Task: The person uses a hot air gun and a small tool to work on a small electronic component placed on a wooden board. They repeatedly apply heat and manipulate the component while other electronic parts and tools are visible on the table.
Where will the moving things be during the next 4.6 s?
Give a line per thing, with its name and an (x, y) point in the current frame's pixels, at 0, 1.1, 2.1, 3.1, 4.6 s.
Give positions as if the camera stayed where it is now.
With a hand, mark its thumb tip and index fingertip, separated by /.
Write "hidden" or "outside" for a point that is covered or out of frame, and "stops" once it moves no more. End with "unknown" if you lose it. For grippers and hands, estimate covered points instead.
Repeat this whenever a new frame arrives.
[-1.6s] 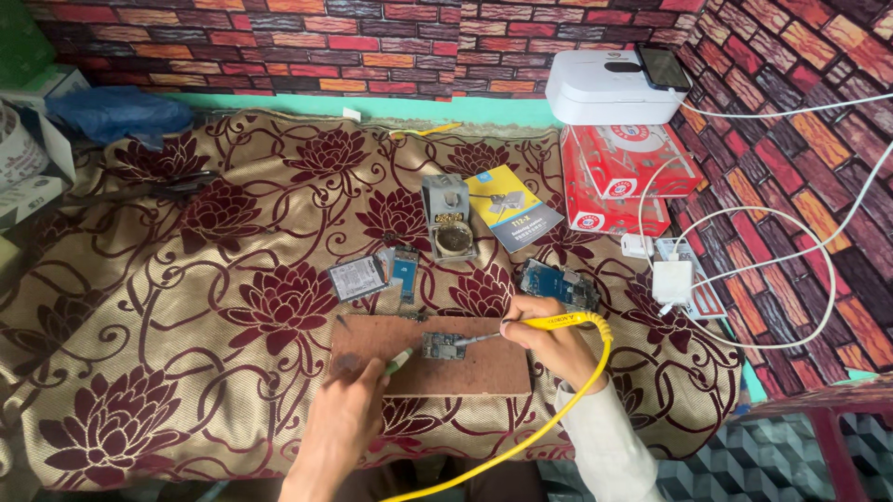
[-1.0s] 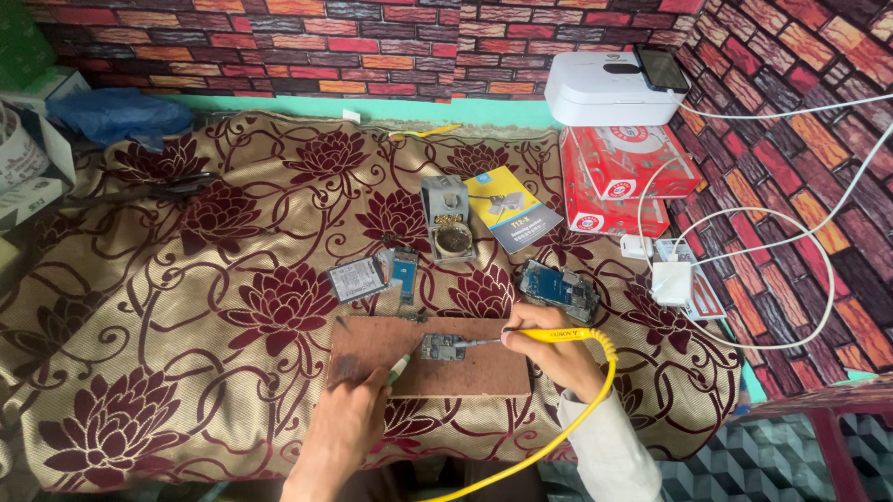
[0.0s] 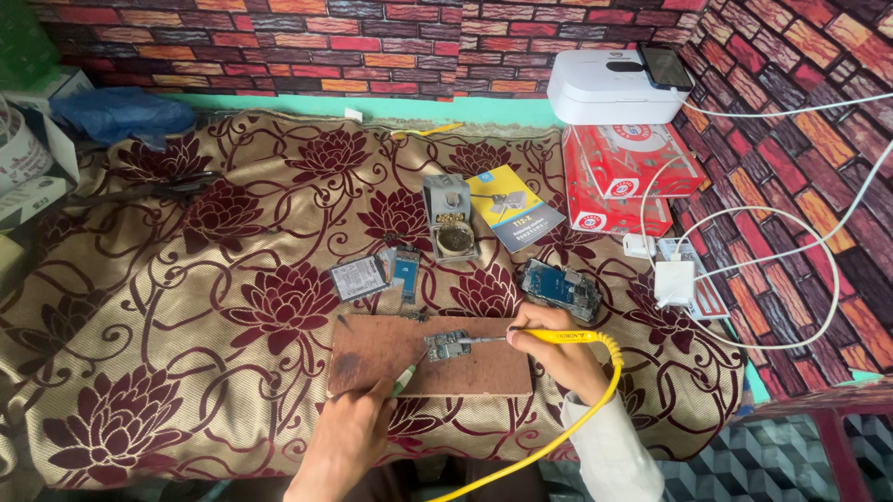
yellow soldering iron: (539, 336) (539, 337) (554, 385) (561, 307) (452, 206)
small green-handled tool: (405, 376) (404, 376) (396, 367) (398, 378) (386, 372)
larger silver-gray circuit board: (448, 344) (448, 345) (441, 347) (416, 348) (409, 346)
left hand: (389, 401)/(390, 383) (387, 400)/(388, 383) (382, 389)/(372, 370) (382, 402)/(381, 385) (372, 405)/(369, 395)
right hand: (512, 338)/(518, 342) (512, 335)/(519, 342) (527, 373)/(524, 374) (541, 295)/(541, 297) (456, 229)/(471, 203)

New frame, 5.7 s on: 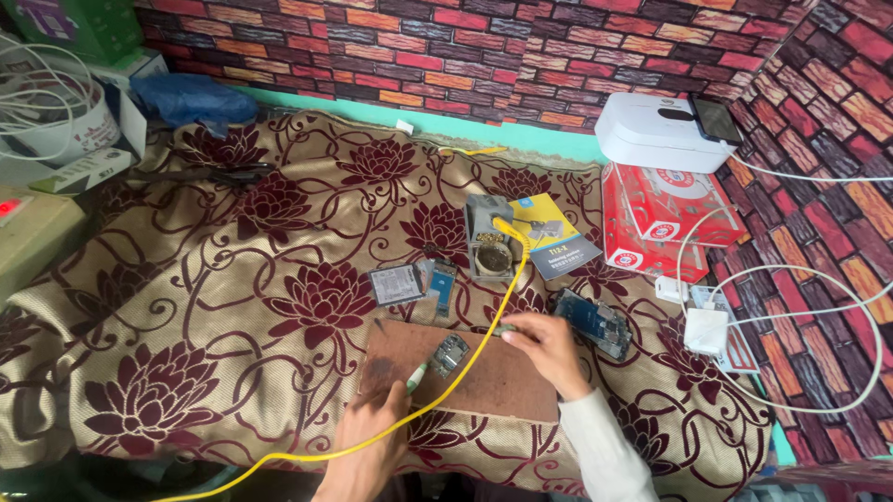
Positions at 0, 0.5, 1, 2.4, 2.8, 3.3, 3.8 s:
small green-handled tool: (417, 375) (435, 377) (400, 374) (403, 374) stops
larger silver-gray circuit board: (449, 354) (444, 355) (429, 353) stops
small green circuit board: (501, 330) (496, 363) (482, 375) stops
left hand: (399, 416)/(398, 400) (422, 403)/(420, 395) (391, 404)/(385, 400) (393, 401)/(384, 400) stops
right hand: (503, 336)/(499, 319) (497, 371)/(495, 351) (484, 381)/(480, 366) (486, 228)/(488, 208) (506, 223)/(506, 210) (495, 232)/(497, 215) (501, 215)/(502, 211)

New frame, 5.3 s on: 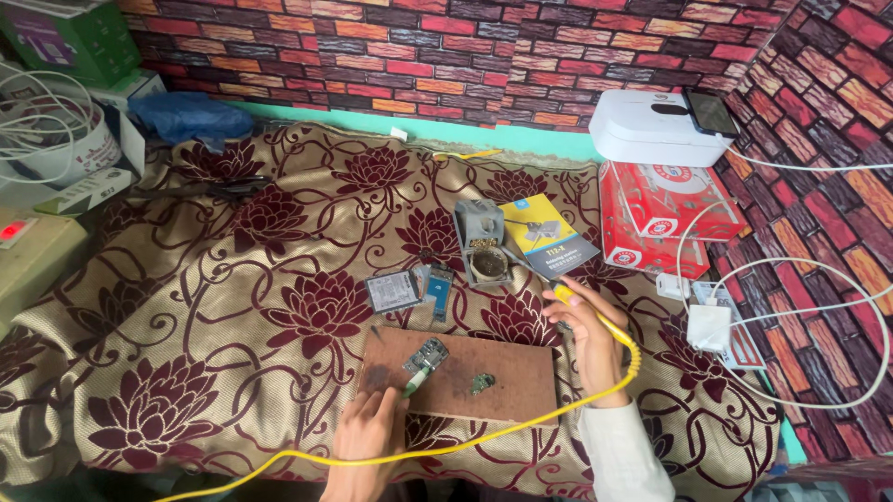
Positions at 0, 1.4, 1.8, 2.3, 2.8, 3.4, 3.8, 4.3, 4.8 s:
yellow soldering iron: (564, 294) (572, 293) (548, 272) (544, 264) (562, 275) (600, 336) (607, 382) (585, 406) (580, 406)
small green-handled tool: (416, 381) (428, 376) (435, 389) (448, 395) (458, 403) (473, 411) (463, 417) (437, 416) (448, 404)
larger silver-gray circuit board: (426, 358) (408, 351) stops
small green circuit board: (481, 382) (481, 382) (481, 382) (481, 382) (481, 382) (482, 388) (481, 387) (462, 376) (460, 378)
left hand: (401, 404)/(393, 406) (409, 403)/(402, 405) (419, 415)/(411, 411) (430, 423)/(424, 419) (437, 433)/(431, 425) (452, 435)/(448, 430) (430, 447)/(439, 430) (414, 444)/(413, 432) (432, 431)/(427, 428)
right hand: (575, 301)/(563, 283) (553, 282)/(551, 281) (530, 263)/(530, 264) (525, 260)/(527, 262) (542, 265)/(541, 272) (576, 322)/(568, 320) (586, 372)/(577, 364) (569, 398)/(560, 389) (564, 398)/(555, 392)

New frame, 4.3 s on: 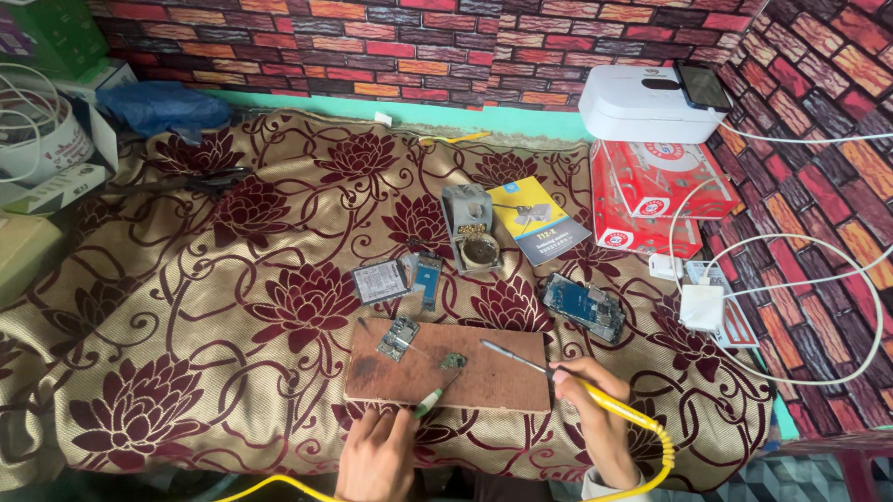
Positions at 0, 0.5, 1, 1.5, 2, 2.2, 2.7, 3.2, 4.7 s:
yellow soldering iron: (578, 386) (573, 386) (562, 386) (550, 387) (546, 383) (543, 380) (543, 380) (539, 377) (541, 368)
small green-handled tool: (430, 402) (441, 390) (447, 407) (447, 419) (448, 415) (451, 407) (450, 402) stops
left hand: (408, 431)/(406, 419) (426, 417)/(420, 414) (432, 437)/(428, 426) (420, 454)/(424, 439) (429, 450)/(427, 434) (431, 448)/(432, 430) (431, 448)/(434, 421) (435, 446)/(434, 418) (438, 449)/(434, 411)
right hand: (561, 379)/(552, 370) (557, 379)/(548, 373) (546, 386)/(539, 378) (531, 384)/(526, 383) (528, 378)/(526, 384) (524, 376)/(526, 382) (523, 375)/(526, 381) (518, 371)/(525, 380) (516, 363)/(519, 370)

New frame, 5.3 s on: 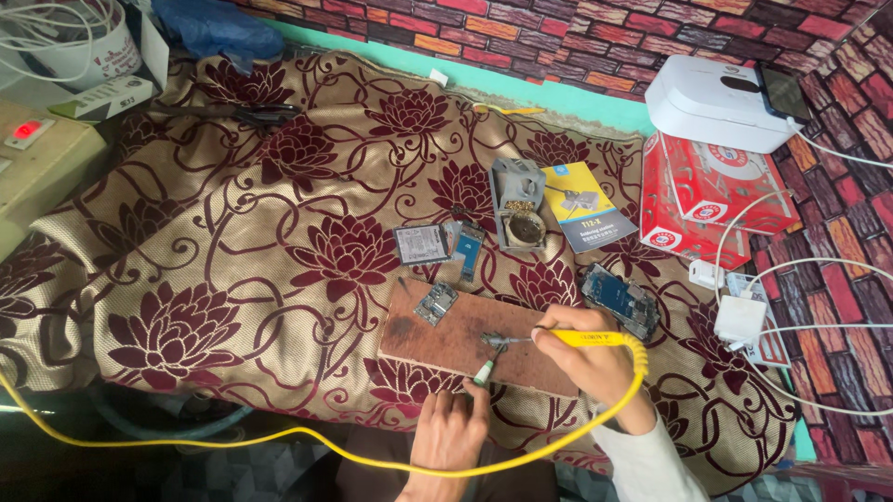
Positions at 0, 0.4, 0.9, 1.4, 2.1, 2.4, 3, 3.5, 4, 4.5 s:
yellow soldering iron: (561, 339) (566, 334) (575, 344) (588, 360) (564, 344) (574, 349) (568, 348) (568, 346) (574, 354) (579, 363)
right hand: (540, 336)/(545, 341) (545, 330)/(553, 338) (555, 339)/(559, 347) (567, 355)/(563, 357) (540, 340)/(546, 344) (552, 344)/(555, 348) (548, 340)/(550, 346) (547, 341)/(550, 347) (552, 349)/(555, 355) (556, 354)/(559, 361)

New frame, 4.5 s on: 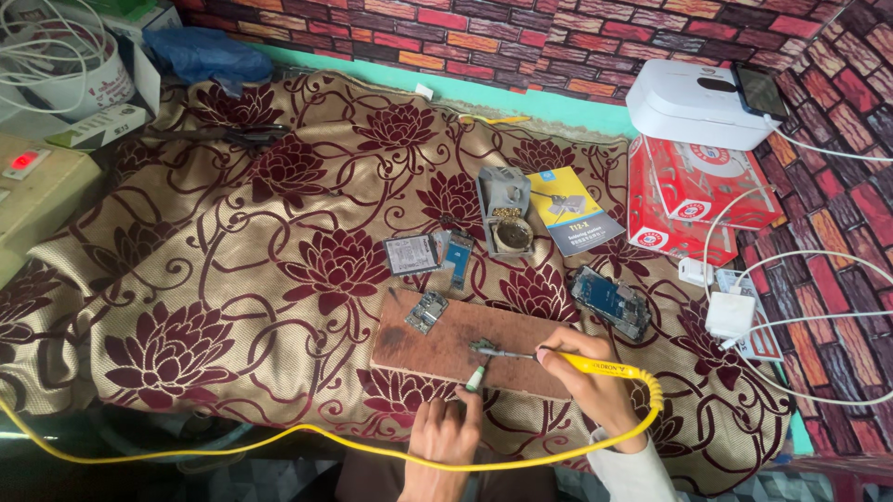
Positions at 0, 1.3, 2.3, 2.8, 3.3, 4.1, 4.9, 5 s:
yellow soldering iron: (567, 363) (566, 374) (599, 378) (576, 393) (594, 390) (588, 395) (599, 396) (602, 397)
small green-handled tool: (476, 378) (475, 379) (470, 373) (442, 374) (453, 386) (470, 358) (482, 361) (479, 363)
small green circuit board: (481, 347) (481, 347) (481, 347) (483, 346) (500, 347) (502, 347) (509, 348) (510, 350)
left hand: (459, 421)/(458, 389) (458, 421)/(458, 390) (436, 419)/(445, 389) (419, 418)/(427, 391) (432, 421)/(436, 400) (440, 385)/(459, 359) (451, 389)/(471, 357) (449, 391)/(469, 359)
right hand: (544, 355)/(548, 362) (546, 367)/(543, 367) (582, 371)/(573, 365) (558, 385)/(550, 381) (574, 380)/(567, 377) (567, 386)/(562, 384) (581, 388)/(575, 387) (584, 389)/(579, 388)

